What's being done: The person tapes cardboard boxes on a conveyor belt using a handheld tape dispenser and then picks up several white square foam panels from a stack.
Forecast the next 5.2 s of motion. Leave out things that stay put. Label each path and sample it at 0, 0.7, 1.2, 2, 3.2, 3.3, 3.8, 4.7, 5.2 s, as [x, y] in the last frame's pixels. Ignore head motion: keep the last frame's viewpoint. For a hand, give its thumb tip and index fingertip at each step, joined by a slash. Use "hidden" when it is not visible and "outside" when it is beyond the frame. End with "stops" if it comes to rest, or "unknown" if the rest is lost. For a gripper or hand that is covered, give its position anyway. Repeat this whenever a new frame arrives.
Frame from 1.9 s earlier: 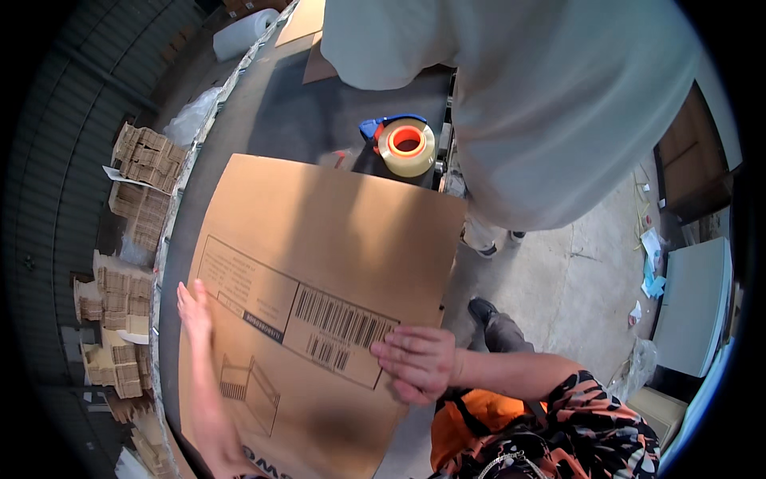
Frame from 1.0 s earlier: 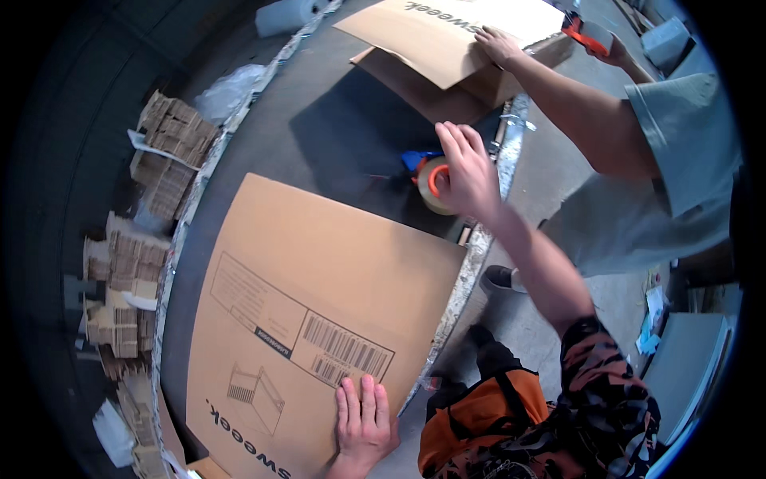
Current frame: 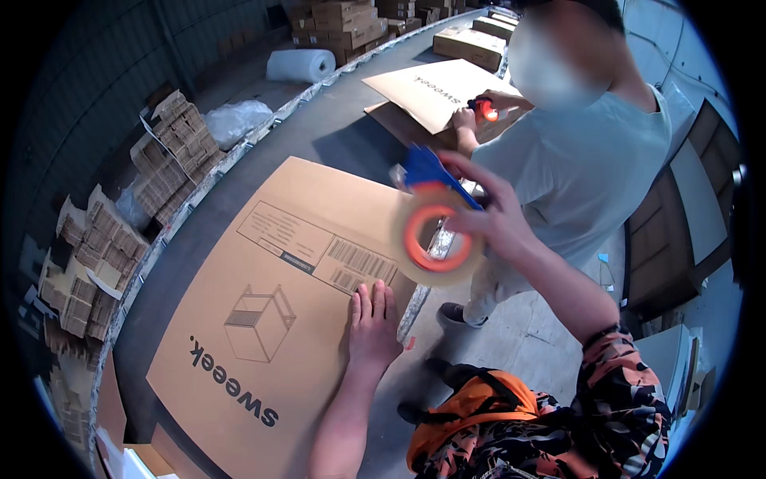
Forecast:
sweeek cardboard box: [281, 305] [286, 313] [296, 304] [281, 307] [308, 305] [306, 302] [291, 319] [303, 308] [290, 320]
blue and orange tape dispenser: [437, 222] [424, 264] [443, 292] [451, 283] [481, 295] [476, 308] [431, 357] [535, 353] [392, 225]
left hand: [399, 330]/[386, 289] [396, 332]/[387, 288] [400, 335]/[389, 287] [379, 357]/[347, 313] [387, 359]/[361, 312] [400, 350]/[370, 308] [396, 335]/[385, 322] [421, 342]/[375, 302] [396, 340]/[386, 306]
right hand: [450, 226]/[443, 165] [420, 265]/[410, 249] [458, 307]/[449, 292] [455, 281]/[431, 256] [494, 277]/[468, 288] [488, 290]/[455, 301] [449, 337]/[413, 340] [546, 326]/[500, 328] [413, 225]/[403, 211]

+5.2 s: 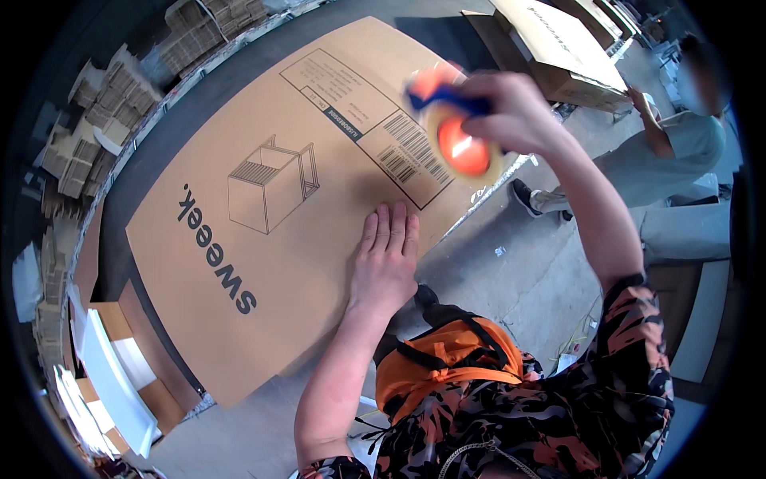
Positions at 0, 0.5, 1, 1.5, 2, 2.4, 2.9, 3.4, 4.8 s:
sweeek cardboard box: [297, 198] [323, 184] [348, 180] [336, 167] [306, 220] [315, 192] [317, 228] [339, 196] [409, 151]
blue and orange tape dispenser: [457, 129] [489, 230] [464, 267] [538, 247] [413, 140] [448, 140] [448, 140] [448, 140] [487, 116]
left hand: [404, 258]/[408, 217] [401, 270]/[407, 218] [437, 226]/[445, 153] [372, 297]/[342, 234] [362, 319]/[323, 304] [390, 297]/[371, 285] [418, 328]/[406, 322] [406, 313]/[404, 310] [444, 272]/[423, 216]
right hand: [480, 139]/[471, 121] [501, 249]/[488, 225] [468, 293]/[463, 264] [534, 260]/[527, 214] [427, 123]/[406, 97] [259, 137]/[259, 107] [234, 145]/[253, 132] [440, 280]/[401, 243] [495, 117]/[473, 99]

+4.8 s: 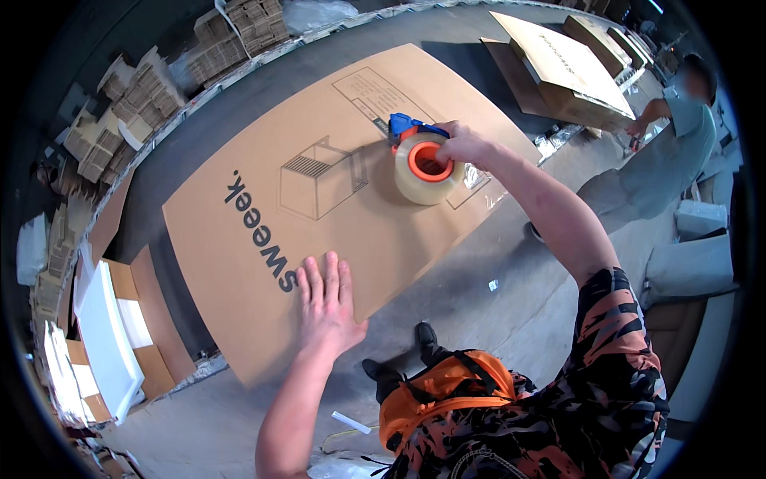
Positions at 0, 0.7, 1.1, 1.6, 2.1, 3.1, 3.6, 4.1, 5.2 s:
sweeek cardboard box: [335, 198] [303, 216] [307, 218] [334, 212] [355, 207] [294, 220] [320, 225] [344, 205] [348, 215]
blue and orange tape dispenser: [424, 160] [373, 215] [384, 252] [433, 282] [424, 292] [319, 315] [371, 330] [422, 342] [441, 280]
left hand: [361, 320]/[338, 264] [367, 307]/[346, 256] [369, 309]/[348, 256] [364, 308]/[342, 251] [363, 317]/[345, 261] [346, 334]/[317, 302] [339, 334]/[310, 302] [349, 320]/[310, 299] [315, 355]/[300, 360]
right hand: [435, 161]/[421, 140] [399, 200]/[380, 147] [377, 237]/[385, 215] [416, 273]/[414, 253] [436, 328]/[430, 294] [321, 302]/[326, 276] [385, 366]/[388, 337] [445, 357]/[414, 328] [474, 291]/[447, 279]

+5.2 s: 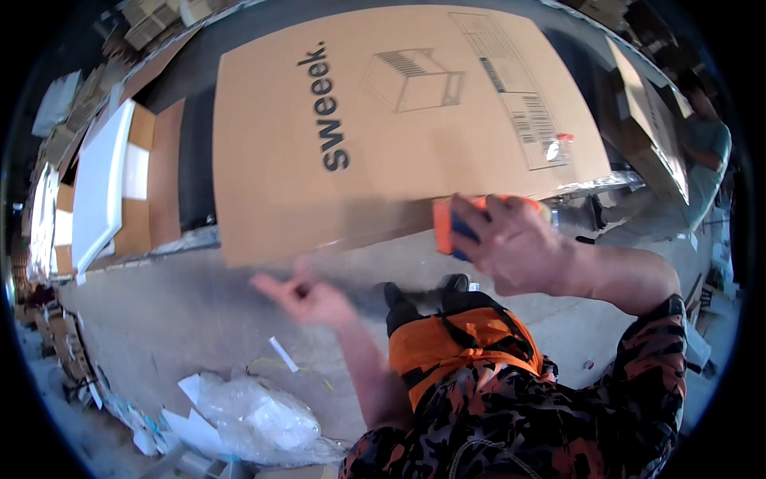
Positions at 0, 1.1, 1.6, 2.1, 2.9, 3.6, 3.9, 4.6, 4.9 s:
sweeek cardboard box: [401, 126] [508, 116] [482, 98] [495, 65] [484, 77] [509, 138] [541, 128] [585, 134] [568, 109]
blue and orange tape dispenser: [473, 225] [599, 197] [596, 183] [591, 165] [526, 116] stops
left hand: [299, 261]/[281, 260] [545, 190]/[540, 142] [412, 200]/[398, 129] [459, 98]/[447, 56] [408, 118]/[367, 94] [368, 144]/[338, 126] [467, 240]/[493, 198] [509, 215]/[533, 164] [525, 211]/[546, 167]
right hand: [494, 258]/[472, 233] [584, 208]/[580, 192] [602, 305]/[600, 295] [595, 177]/[597, 141] [521, 56]/[532, 68] [540, 229]/[548, 176] [541, 194]/[544, 181] [587, 219]/[580, 199] [596, 184]/[587, 180]

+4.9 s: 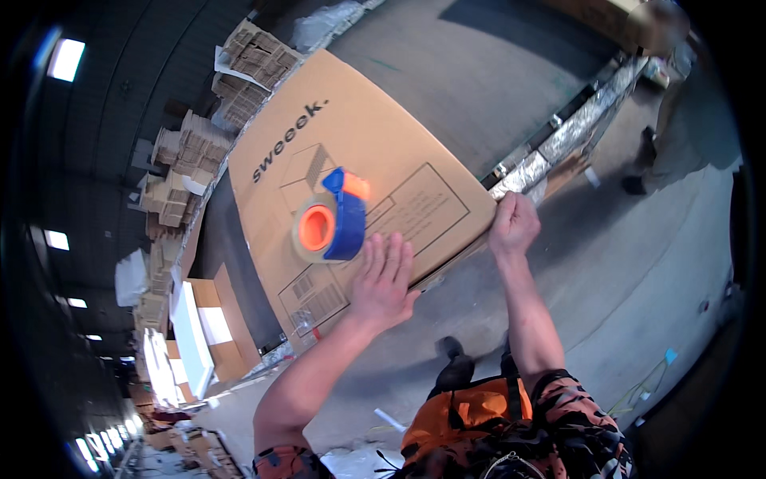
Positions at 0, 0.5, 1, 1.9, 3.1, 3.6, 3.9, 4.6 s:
sweeek cardboard box: [341, 198] [343, 198] [352, 194] [364, 191] [367, 182] [371, 181] [376, 173] [378, 192]
blue and orange tape dispenser: [332, 222] [386, 184] [465, 205] [533, 328] [485, 306] [589, 214] [467, 311] [328, 358]
left hand: [417, 294]/[406, 242] [455, 268]/[451, 221] [435, 265]/[420, 203] [360, 330]/[332, 283] [363, 323]/[390, 308] [355, 336]/[385, 327] [380, 319]/[403, 304] [396, 304]/[411, 289]
right hand: [511, 196]/[500, 196] [418, 164]/[427, 154] [456, 179]/[463, 162] [532, 337]/[535, 314] [487, 329]/[486, 310] [589, 224]/[570, 214] [480, 319]/[487, 271] [329, 372]/[350, 343]

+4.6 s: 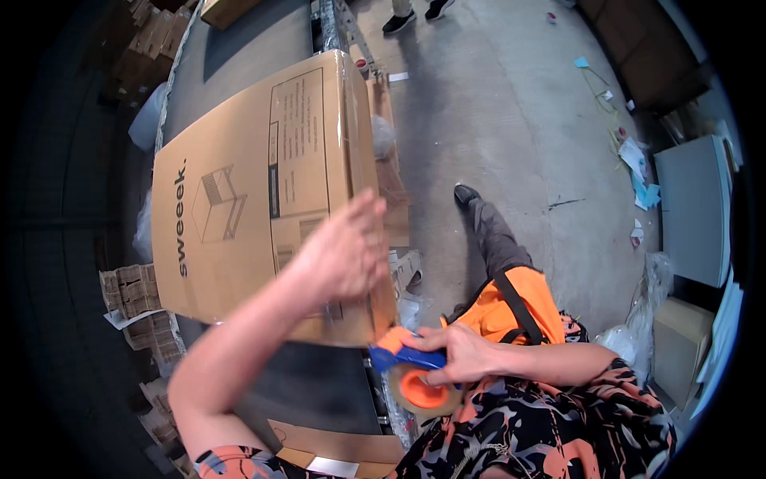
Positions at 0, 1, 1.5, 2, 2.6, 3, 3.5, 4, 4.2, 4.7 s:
sweeek cardboard box: [263, 204] [266, 220] [289, 208] [279, 201] [268, 171] [275, 102] [254, 45] [276, 9] [279, 12] [247, 100]
blue and orange tape dispenser: [415, 374] [410, 361] [339, 372] [387, 340] [416, 321] [426, 104] [412, 112] [381, 77] [419, 105] [418, 59]
left hand: [381, 255]/[378, 238] [354, 337]/[349, 283] [356, 327]/[365, 287] [346, 321]/[357, 288] [344, 204]/[344, 170] [365, 80]/[319, 54] [367, 72]/[355, 79] [365, 61]/[319, 39] [368, 64]/[336, 47] [366, 153]/[298, 171]
right hand: [430, 378]/[409, 339] [409, 362]/[397, 329] [340, 374]/[335, 355] [391, 345]/[376, 311] [428, 333]/[392, 298] [433, 97]/[402, 88] [425, 102]/[401, 117] [382, 70]/[368, 87] [436, 96]/[407, 115] [434, 47]/[386, 60]

